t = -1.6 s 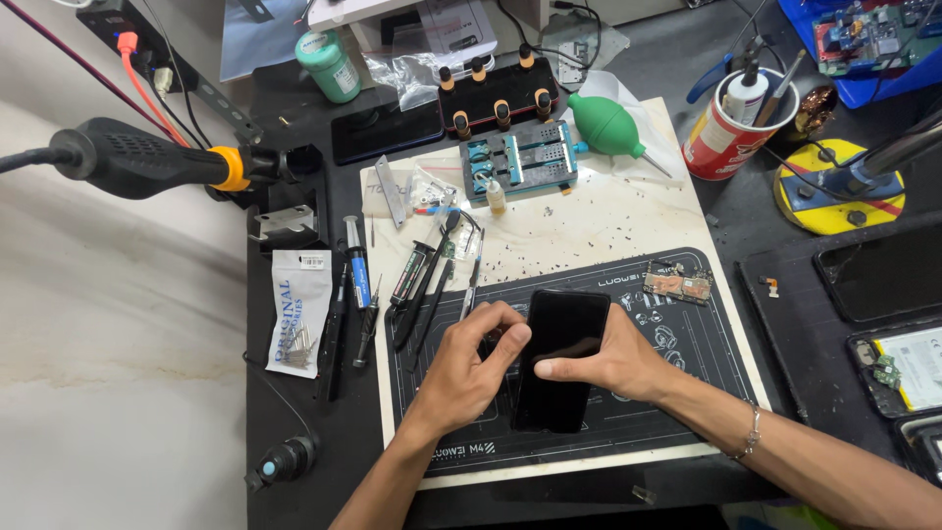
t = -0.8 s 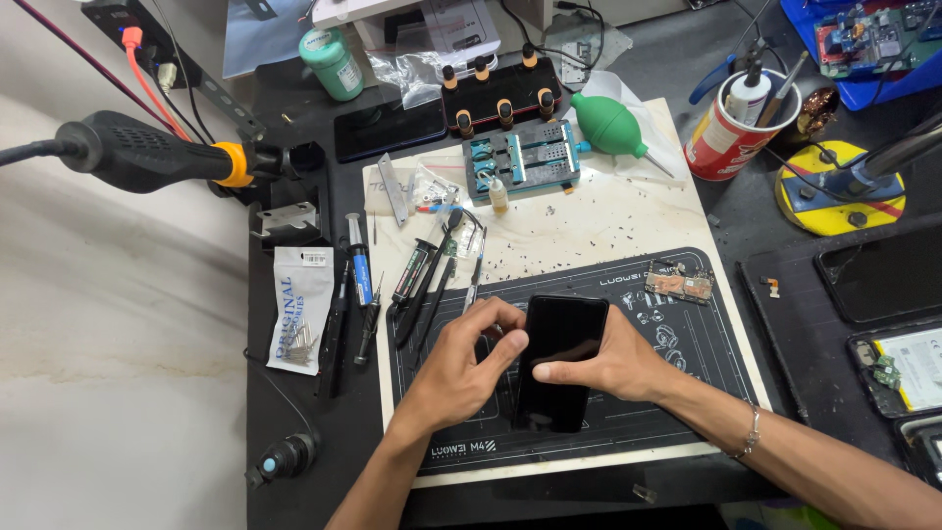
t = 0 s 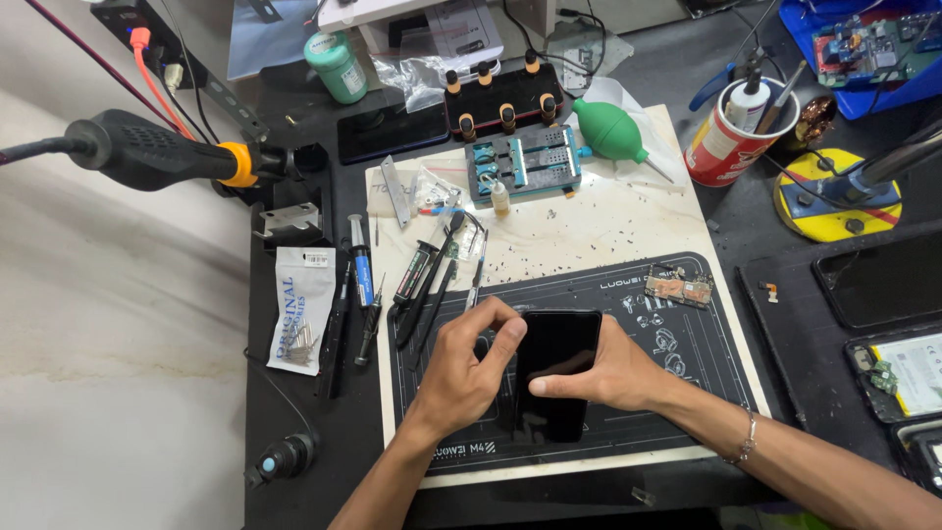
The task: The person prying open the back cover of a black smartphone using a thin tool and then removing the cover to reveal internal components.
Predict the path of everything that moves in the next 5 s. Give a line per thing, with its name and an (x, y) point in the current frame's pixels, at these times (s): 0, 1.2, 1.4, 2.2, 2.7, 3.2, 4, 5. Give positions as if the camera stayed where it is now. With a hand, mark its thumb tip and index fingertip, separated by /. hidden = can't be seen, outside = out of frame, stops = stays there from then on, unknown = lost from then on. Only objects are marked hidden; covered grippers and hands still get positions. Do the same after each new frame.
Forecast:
black smartphone: (556, 375) (551, 392) (550, 393) (551, 386) (564, 344) (593, 306) (529, 350) (537, 335)
left hand: (522, 322)/(517, 338) (513, 316)/(501, 350) (503, 308)/(511, 331) (509, 312)/(514, 325) (528, 340)/(525, 324) (514, 339)/(517, 328) (494, 317)/(494, 304) (496, 305)/(500, 287)
right hand: (538, 390)/(535, 360) (534, 408)/(540, 380) (536, 406)/(530, 371) (536, 392)/(528, 352) (553, 344)/(552, 317) (588, 310)/(593, 285) (547, 360)/(538, 329) (544, 347)/(535, 318)

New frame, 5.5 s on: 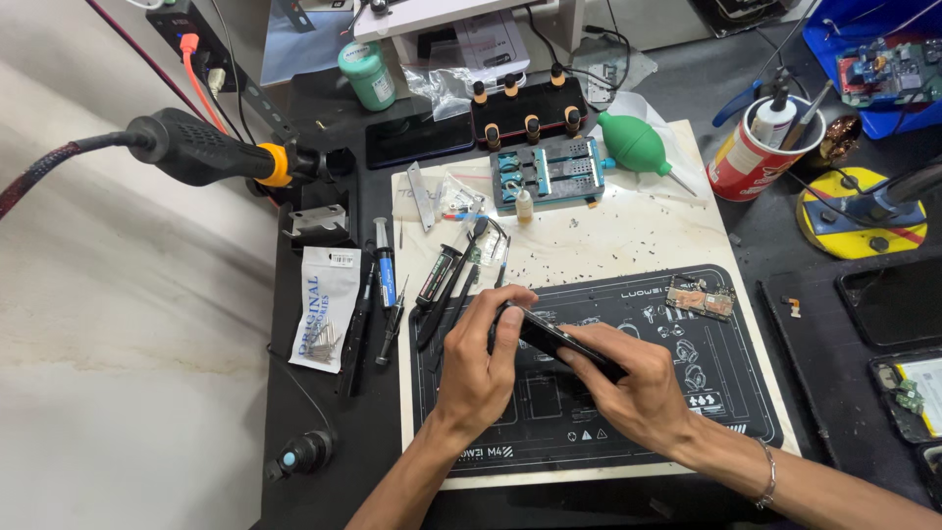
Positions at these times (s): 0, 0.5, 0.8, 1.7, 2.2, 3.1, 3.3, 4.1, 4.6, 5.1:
black smartphone: (559, 342) (561, 342) (556, 342) (555, 359) (547, 367) (553, 367) stops
left hand: (519, 310)/(529, 297) (505, 305)/(526, 298) (534, 324)/(528, 302) (496, 302)/(525, 310) (510, 313)/(517, 325) (484, 291)/(490, 302) (483, 295)/(471, 279) (492, 309)/(503, 290) (510, 325)/(510, 313) (513, 324)/(517, 317)
right hand: (569, 360)/(558, 330) (569, 360)/(558, 331) (566, 359)/(557, 331) (572, 360)/(559, 343) (570, 367)/(556, 351) stops

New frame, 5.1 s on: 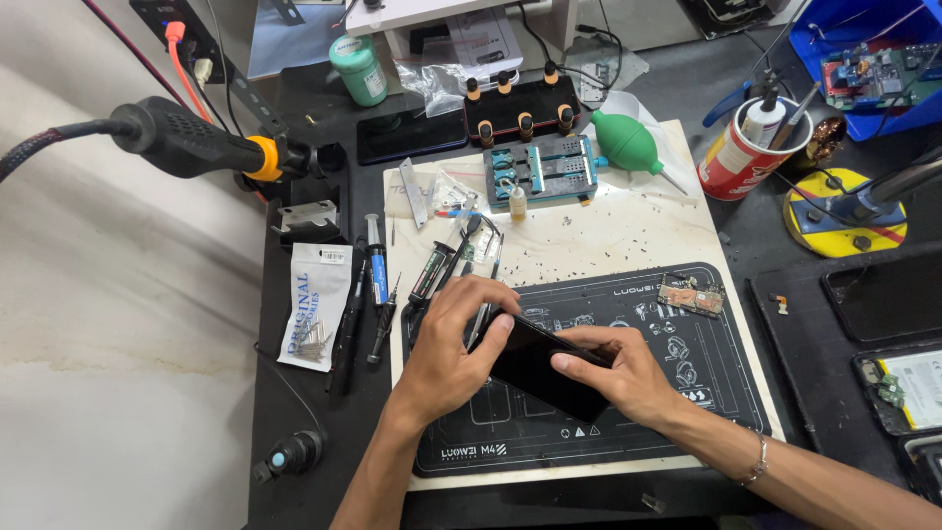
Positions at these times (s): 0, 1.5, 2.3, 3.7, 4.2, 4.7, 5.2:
left hand: (504, 320)/(509, 312) (497, 332)/(526, 325) (500, 323)/(507, 314) (496, 327)/(500, 309) (500, 339)/(534, 333) (479, 323)/(483, 315) (495, 300)/(480, 331)

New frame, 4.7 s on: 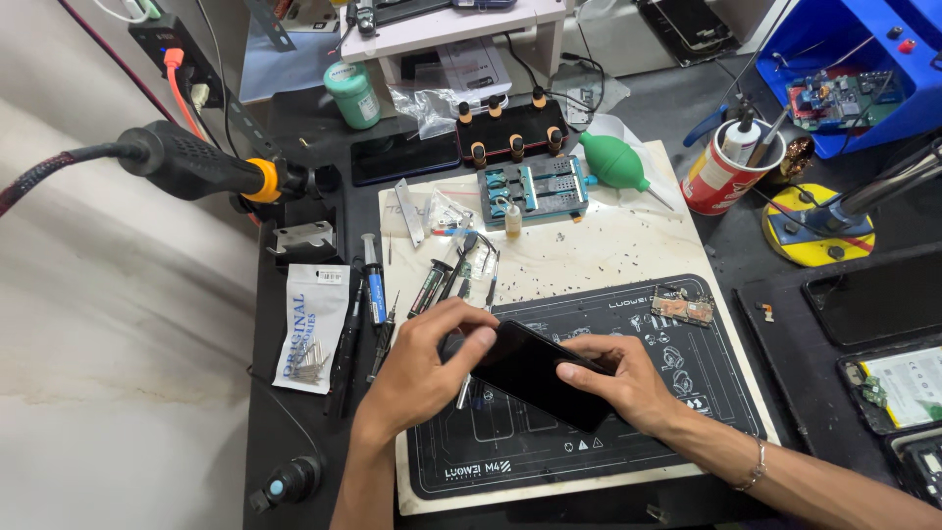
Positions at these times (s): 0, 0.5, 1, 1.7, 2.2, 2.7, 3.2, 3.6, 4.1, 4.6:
left hand: (487, 334)/(490, 327) (501, 312)/(486, 343) (500, 318)/(488, 344) (508, 311)/(494, 342) (501, 323)/(496, 345) (495, 329)/(496, 340) (491, 305)/(491, 341) (498, 323)/(488, 347) (481, 315)/(487, 309) (495, 320)/(490, 324)

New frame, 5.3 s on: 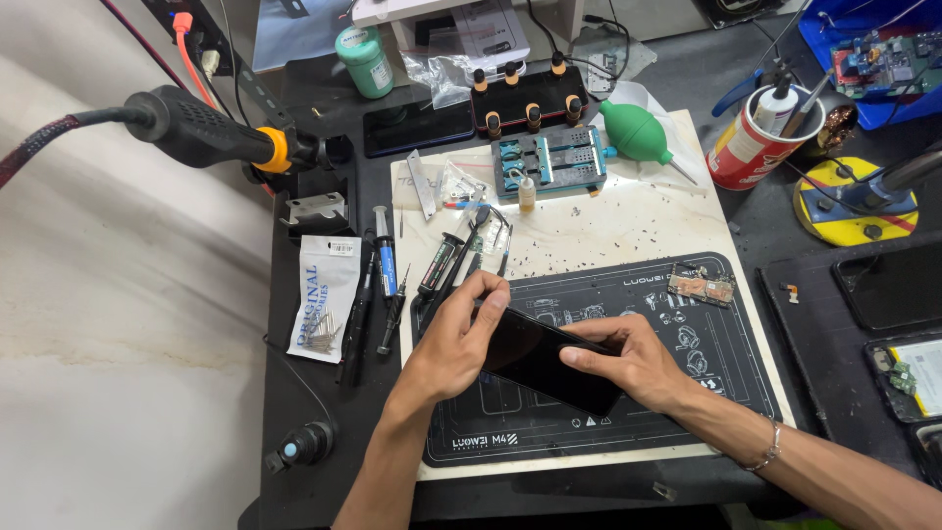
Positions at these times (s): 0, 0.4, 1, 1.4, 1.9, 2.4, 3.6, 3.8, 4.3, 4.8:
left hand: (504, 292)/(508, 304) (492, 288)/(504, 304) (485, 283)/(494, 293) (507, 306)/(506, 315) (517, 294)/(489, 332) (504, 304)/(494, 323) (510, 321)/(506, 313) (505, 312)/(499, 308) (493, 293)/(501, 274) (523, 303)/(503, 324)

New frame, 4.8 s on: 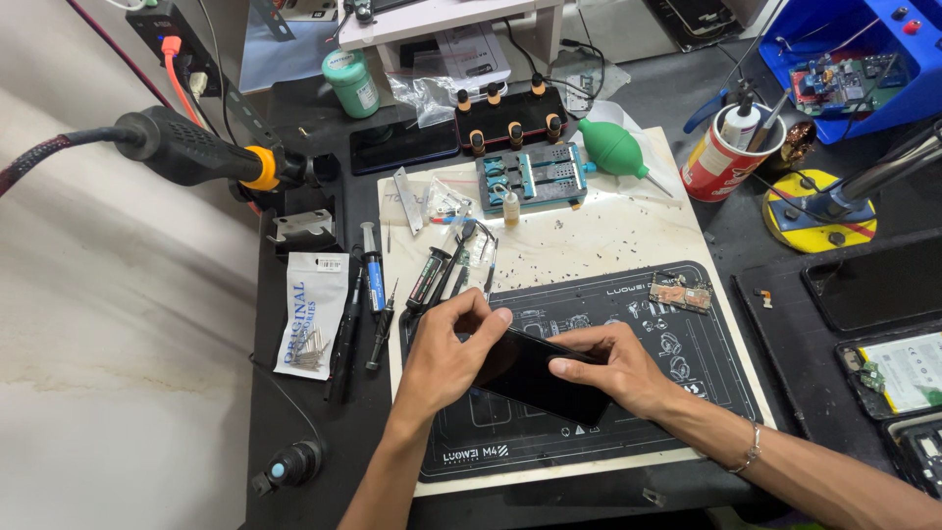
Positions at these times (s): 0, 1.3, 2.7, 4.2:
black smartphone: (540, 375) (553, 334) (546, 341) (602, 356)
small copper-shielded circuit board: (680, 294) (680, 294) (680, 294) (708, 298)
left hand: (508, 311)/(489, 333) (489, 305)/(495, 320) (510, 307)/(506, 307) (573, 312)/(558, 314)
right hand: (555, 368)/(540, 351) (572, 326)/(554, 313) (570, 328)/(536, 331) (715, 315)/(731, 280)

